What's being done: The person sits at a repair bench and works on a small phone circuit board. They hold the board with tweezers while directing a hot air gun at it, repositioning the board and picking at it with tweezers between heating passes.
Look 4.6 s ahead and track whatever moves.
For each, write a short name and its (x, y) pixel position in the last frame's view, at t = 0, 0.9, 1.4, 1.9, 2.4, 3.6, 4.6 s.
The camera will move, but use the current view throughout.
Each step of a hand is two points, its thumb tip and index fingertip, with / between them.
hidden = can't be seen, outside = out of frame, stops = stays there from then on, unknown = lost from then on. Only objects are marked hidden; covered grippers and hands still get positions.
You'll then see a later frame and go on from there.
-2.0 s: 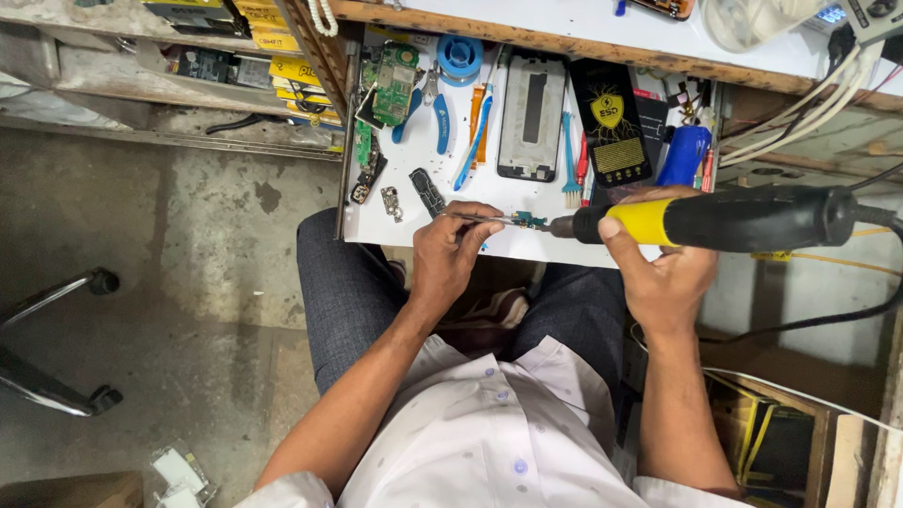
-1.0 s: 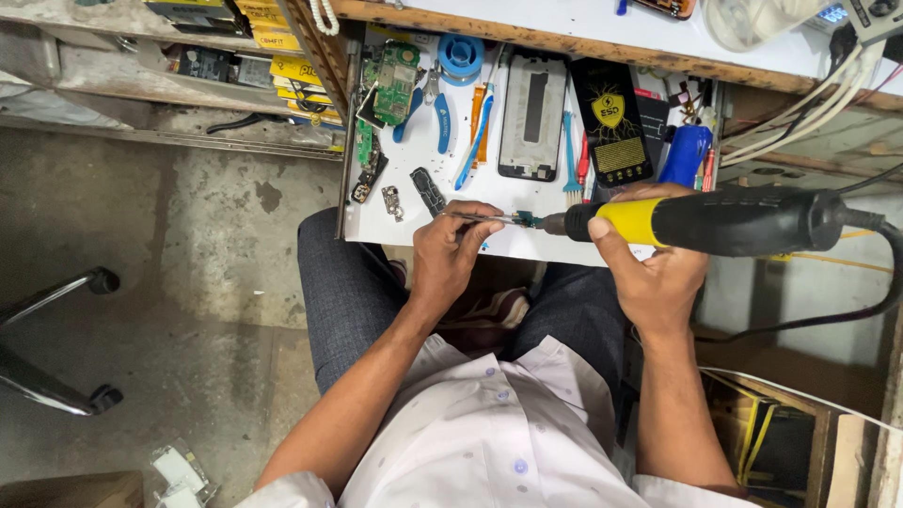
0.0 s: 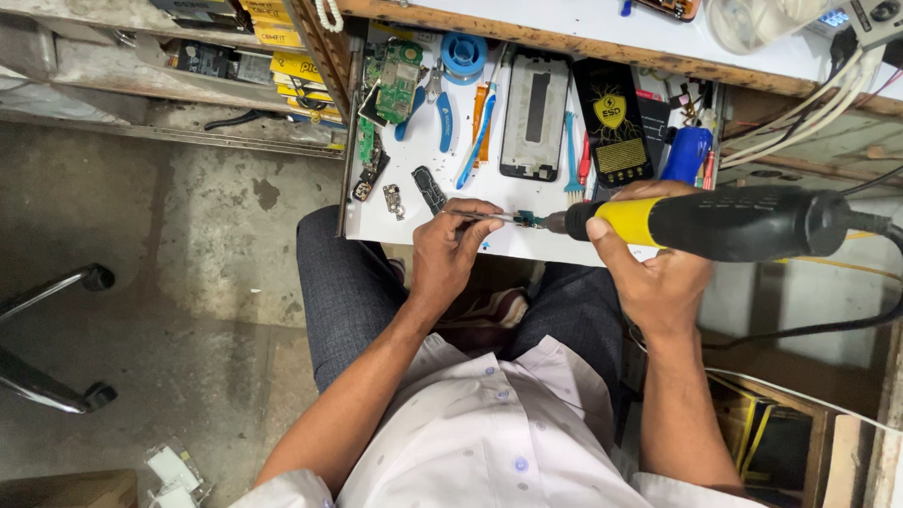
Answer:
black and yellow hot air gun: (694, 224) (729, 232) (732, 238) (731, 236) (736, 242) (732, 248) (695, 246)
metal tweezers: (480, 214) (479, 217) (480, 217) (479, 216) (474, 211) (471, 197) (462, 186)
left hand: (496, 222)/(492, 222) (497, 222)/(491, 225) (498, 223)/(491, 228) (496, 224)/(492, 226) (492, 219)/(491, 211) (479, 206)/(460, 212) (654, 285)/(691, 211)
right hand: (594, 221)/(635, 201) (627, 228)/(662, 217) (631, 230)/(668, 221) (630, 228)/(669, 217) (634, 230)/(672, 222) (632, 235)/(676, 221) (611, 253)/(633, 229)

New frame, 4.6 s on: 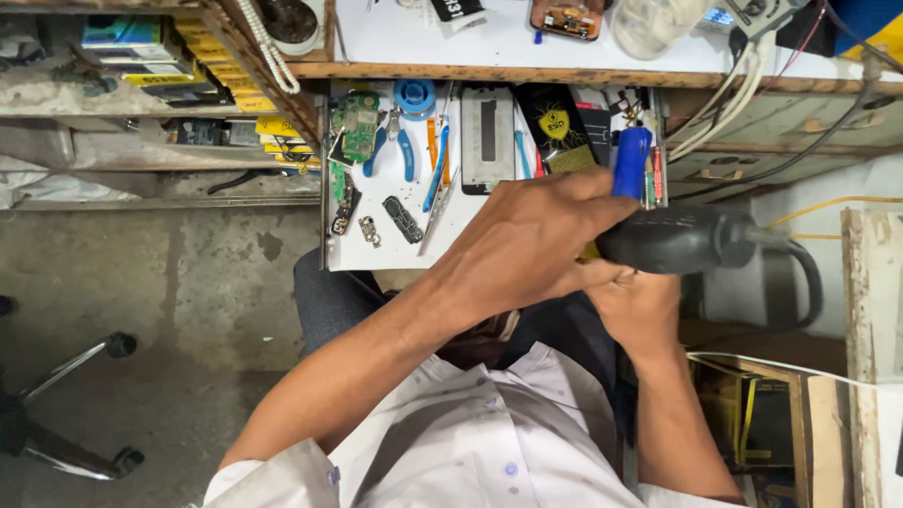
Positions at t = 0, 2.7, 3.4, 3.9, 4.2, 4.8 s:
black and yellow hot air gun: (649, 240) (594, 245) (647, 269) (688, 233) (687, 224) (664, 254)
left hand: (612, 281)/(631, 208) (568, 273)/(589, 207) (604, 304)/(639, 225) (472, 249)/(470, 233) (483, 249)/(477, 231) (474, 247)/(471, 227)

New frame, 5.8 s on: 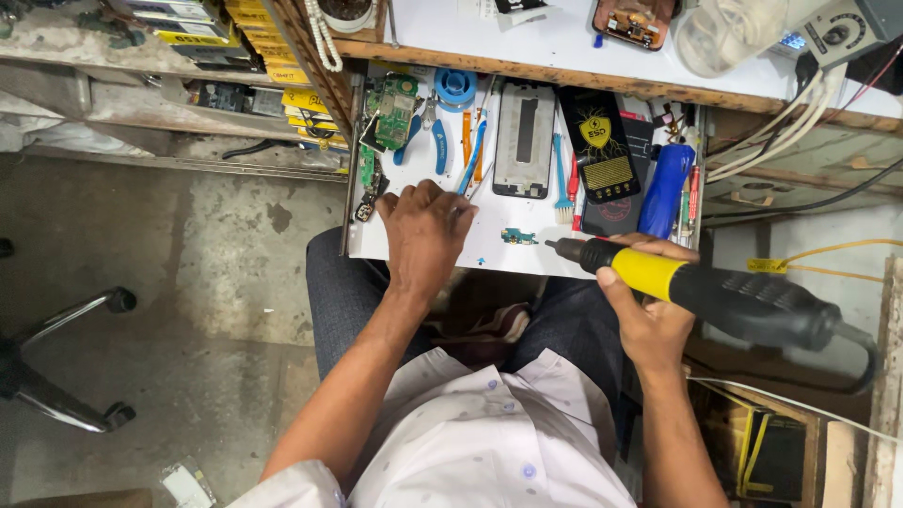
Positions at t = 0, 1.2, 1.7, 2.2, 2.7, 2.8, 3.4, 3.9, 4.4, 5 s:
black and yellow hot air gun: (694, 288) (699, 276) (702, 275) (707, 269) (718, 265) (713, 259) (687, 246) (677, 240) stops
metal tweezers: (470, 195) (465, 203) (434, 202) (422, 202) (458, 236) stops
left hand: (470, 211)/(461, 200) (459, 221)/(447, 220) (453, 196)/(444, 191) (415, 198)/(407, 184) (468, 242)/(453, 226) (474, 245)/(461, 230) stops
right hand: (602, 275)/(642, 250) (598, 266)/(637, 239) (602, 267)/(639, 239) (611, 261)/(645, 234) (619, 257)/(652, 233) (616, 253)/(647, 232) (597, 248)/(635, 220) (592, 245)/(627, 217) stops

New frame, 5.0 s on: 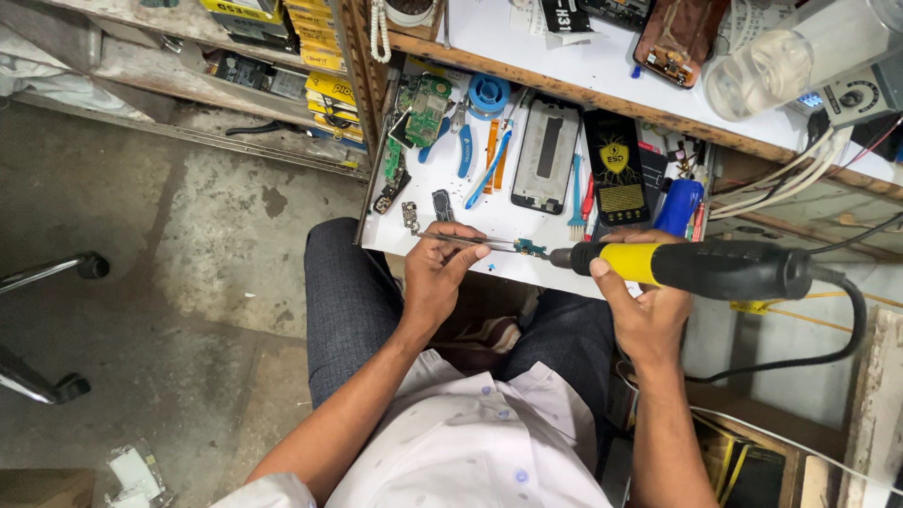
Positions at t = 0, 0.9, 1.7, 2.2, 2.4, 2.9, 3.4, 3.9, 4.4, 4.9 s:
black and yellow hot air gun: (679, 267) (667, 272) (647, 269) stops
left hand: (484, 250)/(474, 236) (478, 255)/(467, 240) stops
right hand: (598, 264)/(631, 240) (589, 268)/(619, 245) (578, 269)/(604, 247) (574, 266)/(601, 242) (574, 266)/(598, 243) (576, 265)/(599, 243) (583, 266)/(609, 242) stops

